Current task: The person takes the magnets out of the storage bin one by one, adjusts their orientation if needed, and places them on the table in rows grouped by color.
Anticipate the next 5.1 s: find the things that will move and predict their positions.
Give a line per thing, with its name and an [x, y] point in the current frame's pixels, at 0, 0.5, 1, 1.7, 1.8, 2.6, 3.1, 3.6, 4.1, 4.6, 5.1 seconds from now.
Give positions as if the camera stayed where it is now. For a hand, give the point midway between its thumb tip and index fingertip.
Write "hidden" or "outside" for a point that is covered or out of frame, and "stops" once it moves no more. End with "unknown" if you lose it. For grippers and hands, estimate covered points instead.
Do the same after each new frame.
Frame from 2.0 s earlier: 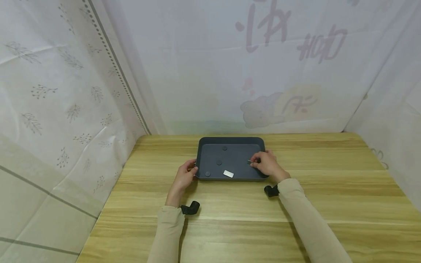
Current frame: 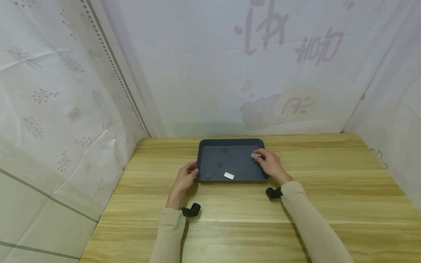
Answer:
silver rectangular magnet: [256, 156] [261, 150] [267, 147] [277, 146] [280, 146] [287, 151] [283, 154] [279, 154] stops
right hand: [249, 156] [255, 149] [260, 145] [271, 144] [273, 144] [281, 151] [277, 155] [273, 155] stops

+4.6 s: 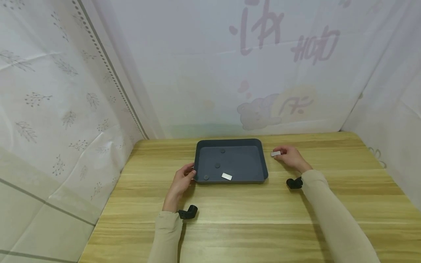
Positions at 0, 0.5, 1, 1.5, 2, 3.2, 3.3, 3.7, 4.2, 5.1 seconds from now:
right hand: [270, 155] [269, 155] [270, 155] [270, 154] [270, 154] [271, 153] [272, 152] [272, 145] [250, 150] [224, 172]

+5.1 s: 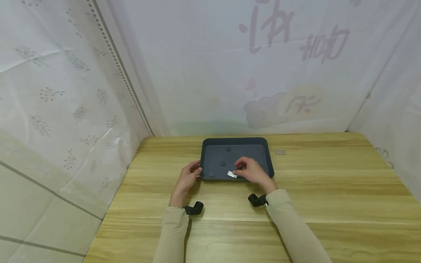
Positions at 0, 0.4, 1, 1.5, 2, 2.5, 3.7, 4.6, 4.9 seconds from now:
silver rectangular magnet: [232, 175] [232, 174] [232, 174] [232, 174] [232, 175] [232, 174] [232, 172] [235, 164] [237, 161]

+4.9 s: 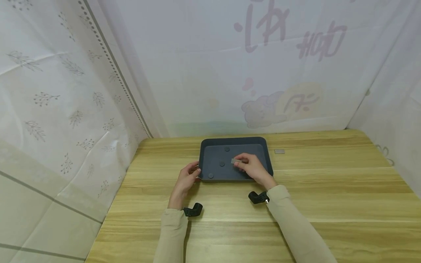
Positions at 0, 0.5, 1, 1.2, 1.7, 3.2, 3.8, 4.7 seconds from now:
silver rectangular magnet: [236, 161] [241, 160] [254, 158] [260, 155] [275, 148] [302, 147] [303, 151] [300, 153]
right hand: [229, 163] [234, 161] [246, 159] [252, 157] [267, 149] [294, 147] [295, 153] [292, 154]

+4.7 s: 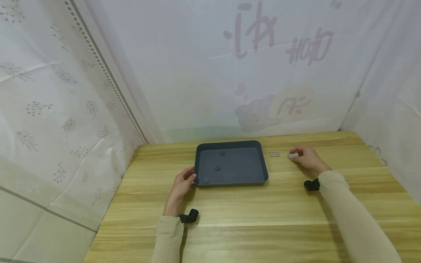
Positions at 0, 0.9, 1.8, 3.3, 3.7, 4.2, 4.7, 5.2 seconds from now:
right hand: [287, 156] [287, 156] [288, 156] [250, 151] [225, 166] [206, 177] [202, 180] [201, 181]

